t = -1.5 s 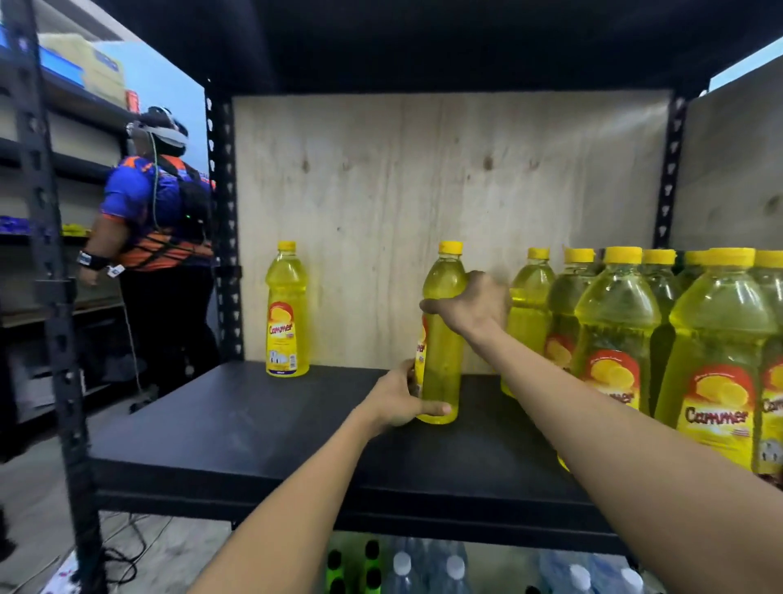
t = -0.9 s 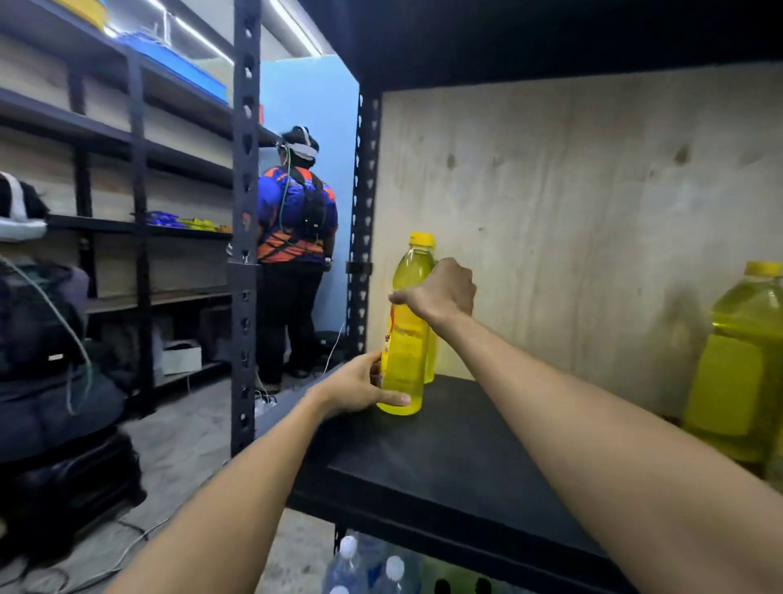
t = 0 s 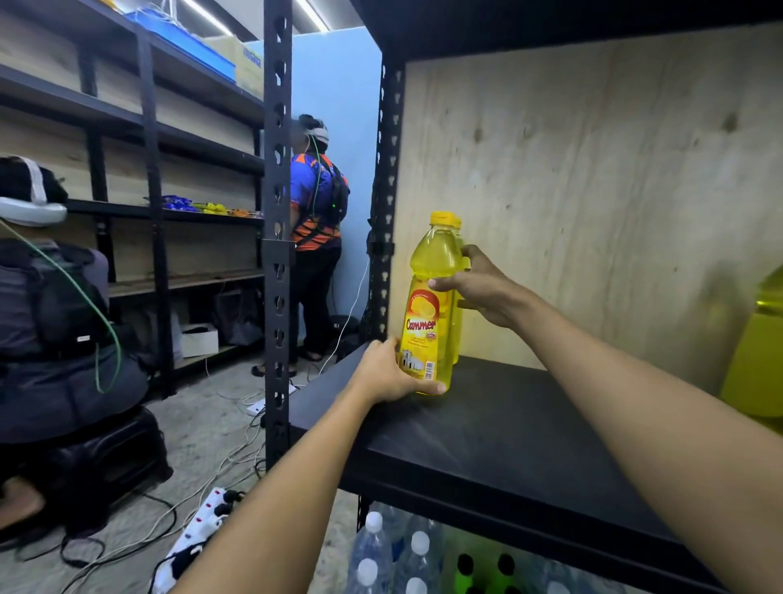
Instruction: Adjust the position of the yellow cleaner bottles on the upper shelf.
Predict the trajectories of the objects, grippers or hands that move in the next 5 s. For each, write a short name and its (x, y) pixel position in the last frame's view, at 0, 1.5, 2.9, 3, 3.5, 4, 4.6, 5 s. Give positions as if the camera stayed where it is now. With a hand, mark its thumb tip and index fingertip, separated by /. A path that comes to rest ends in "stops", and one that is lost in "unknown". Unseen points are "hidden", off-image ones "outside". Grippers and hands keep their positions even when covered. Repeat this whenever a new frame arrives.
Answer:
yellow cleaner bottle: (433, 306) (462, 313) stops
yellow cleaner bottle: hidden outside (420, 327) (412, 324) (406, 324) stops
left hand: (447, 389)/(413, 351) outside (446, 420)/(408, 372) (437, 419)/(402, 371) (426, 425)/(394, 378) outside outside outside
right hand: (425, 285)/(449, 253) outside (397, 262)/(452, 230) (385, 261)/(442, 224) (384, 269)/(446, 211) outside outside outside

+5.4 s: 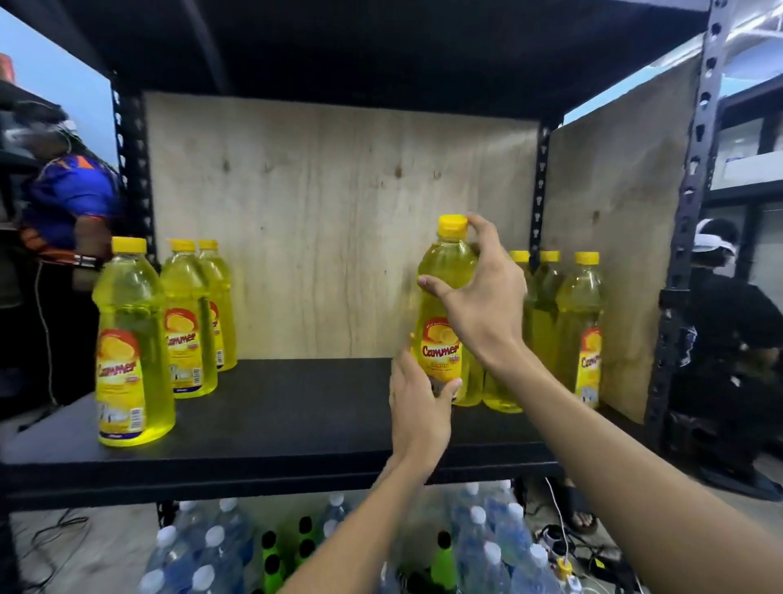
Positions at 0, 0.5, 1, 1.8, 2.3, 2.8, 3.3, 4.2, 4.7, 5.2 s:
yellow cleaner bottle: (447, 314) (300, 306) (290, 309) (292, 308) (302, 316) stops
yellow cleaner bottle: (458, 324) (458, 324) (458, 324) (458, 324) (459, 330) (458, 330) (347, 313) (276, 318) (273, 324) (273, 324)
left hand: (459, 379)/(412, 338) (318, 355)/(287, 321) (303, 351)/(277, 321) (295, 351)/(276, 319) (479, 393)/(431, 345) (478, 397)/(441, 358) (371, 381)/(314, 349) (304, 382)/(241, 356) (380, 376)/(382, 342) (418, 363)/(396, 329)
right hand: (417, 276)/(469, 219) (286, 280)/(319, 242) (275, 276)/(305, 248) (304, 314)/(328, 268) (441, 309)/(467, 241) (456, 299)/(473, 241) (334, 294)/(363, 229) (268, 302)/(285, 239) (386, 310)/(425, 261) (412, 288)/(448, 267)

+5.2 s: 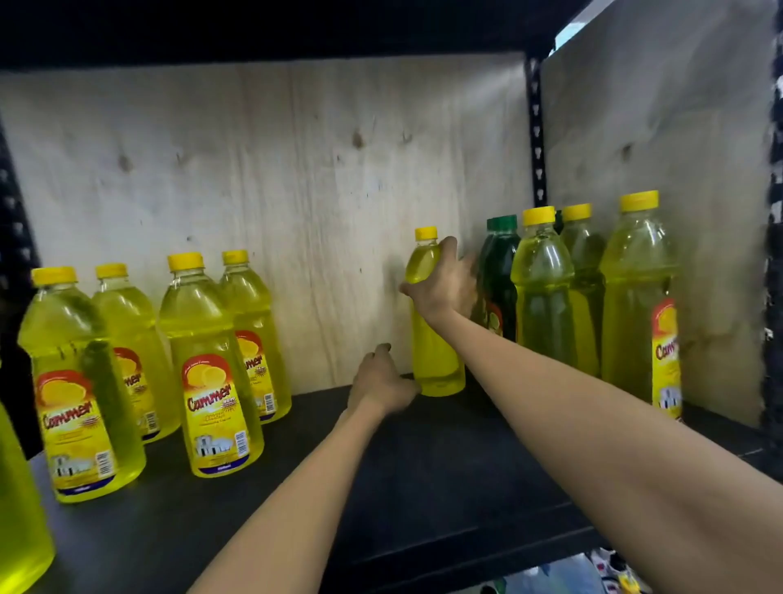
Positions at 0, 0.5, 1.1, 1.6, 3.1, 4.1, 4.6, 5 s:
yellow cleaner bottle: (434, 315) (419, 318) (363, 340) (166, 415) (166, 404) (167, 411) stops
yellow cleaner bottle: (547, 306) (547, 306) (547, 306) (547, 306) (547, 306) (555, 328) (563, 326) (566, 327)
left hand: (421, 383)/(385, 343) (432, 379)/(399, 337) (394, 414)/(346, 357) (200, 514)/(194, 451) (231, 503)/(123, 497) (572, 409)/(490, 371) (568, 431)/(508, 367) (571, 433)/(533, 368)
right hand: (398, 285)/(440, 250) (418, 297)/(427, 248) (311, 284)/(356, 238) (58, 340)/(157, 300) (158, 348)/(170, 301) (506, 294)/(564, 227) (535, 301)/(586, 225) (549, 312)/(585, 228)

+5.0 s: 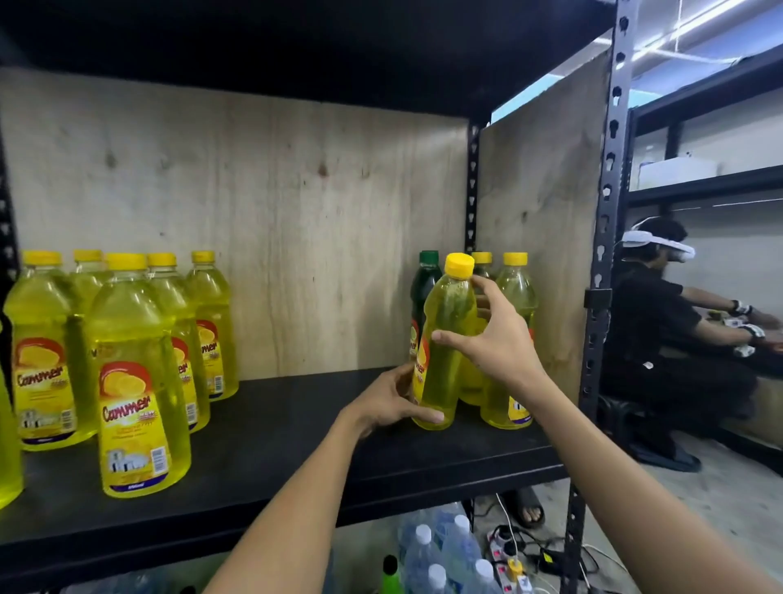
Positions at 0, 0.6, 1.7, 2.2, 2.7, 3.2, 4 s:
yellow cleaner bottle: (445, 343) (347, 320) (307, 322) (304, 320) (307, 317) (301, 320) (301, 320)
left hand: (444, 420)/(433, 372) (353, 381)/(339, 345) (322, 367)/(287, 342) (315, 364)/(279, 346) (312, 371)/(284, 356) (381, 369)/(377, 348) (530, 399)/(494, 373)
right hand: (431, 331)/(467, 275) (321, 294)/(349, 265) (289, 297)/(307, 275) (287, 293)/(308, 275) (300, 293)/(298, 282) (423, 298)/(415, 277) (495, 316)/(519, 274)

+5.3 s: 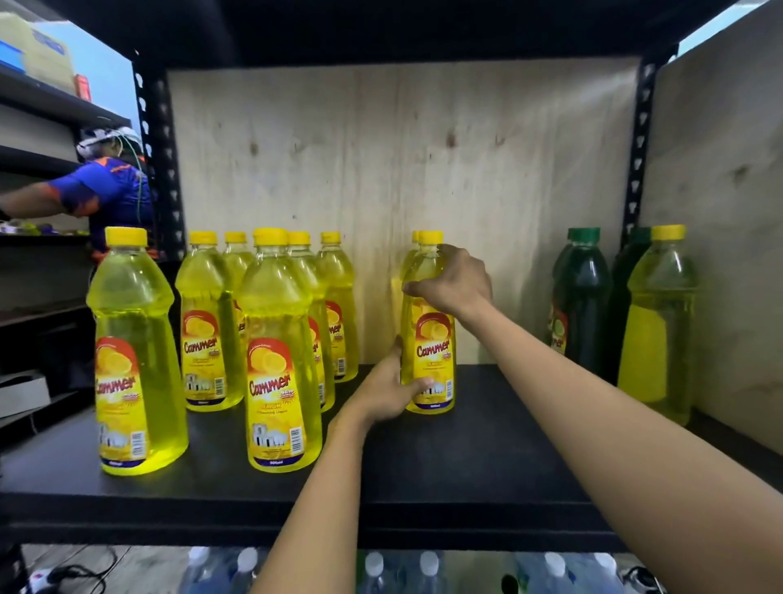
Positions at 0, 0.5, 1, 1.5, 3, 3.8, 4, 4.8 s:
yellow cleaner bottle: (429, 325) (427, 324) (411, 323) stops
yellow cleaner bottle: (658, 327) (658, 327) (668, 331) (658, 327) (436, 352) (447, 352) (445, 351) (436, 349)
left hand: (435, 378)/(418, 341) (441, 387)/(413, 338) (632, 384)/(608, 349) (682, 401)/(619, 366) (447, 442)/(415, 392) (437, 448)/(419, 394) (442, 429)/(446, 388) (467, 442)/(403, 394)
right hand: (401, 284)/(428, 259) (400, 288)/(431, 254) (647, 279)/(692, 249) (643, 281)/(684, 250) (401, 286)/(455, 255) (415, 286)/(449, 253) (401, 269)/(445, 270) (416, 281)/(446, 264)

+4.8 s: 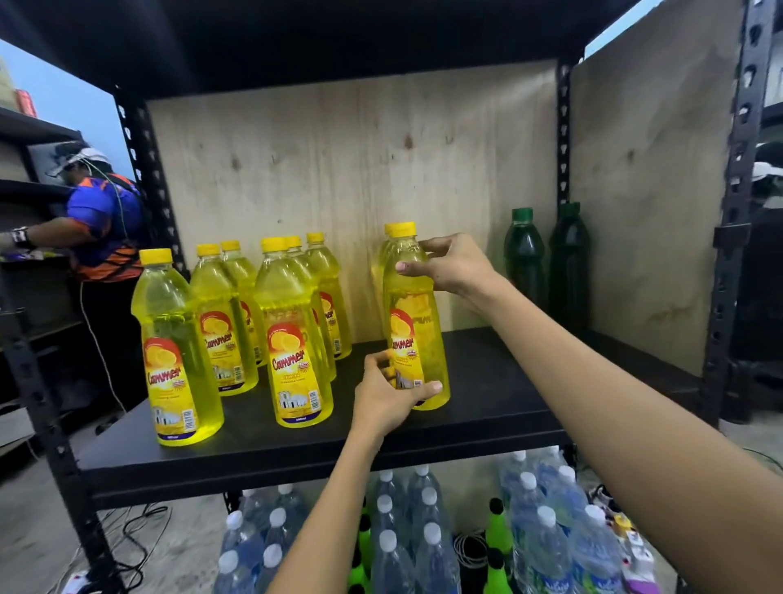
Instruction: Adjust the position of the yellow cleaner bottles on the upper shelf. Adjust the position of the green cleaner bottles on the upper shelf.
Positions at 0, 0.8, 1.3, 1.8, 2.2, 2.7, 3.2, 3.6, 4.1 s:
green cleaner bottle: (525, 267) (525, 267) (525, 267) (529, 276) (511, 270) (468, 273) (469, 272) stops
left hand: (443, 382)/(392, 356) (450, 385)/(389, 364) (537, 353)/(527, 332) (553, 327)/(504, 309) (521, 315)/(493, 298) (481, 313)/(448, 297) (483, 310)/(453, 299) (487, 312)/(455, 309) (493, 316)/(459, 313)
right hand: (392, 267)/(413, 251) (422, 268)/(415, 252) (521, 270)/(539, 252) (505, 256)/(536, 222) (493, 249)/(520, 222) (454, 258)/(475, 227) (468, 265)/(472, 228) (460, 252)/(476, 229) (469, 251)/(474, 235)

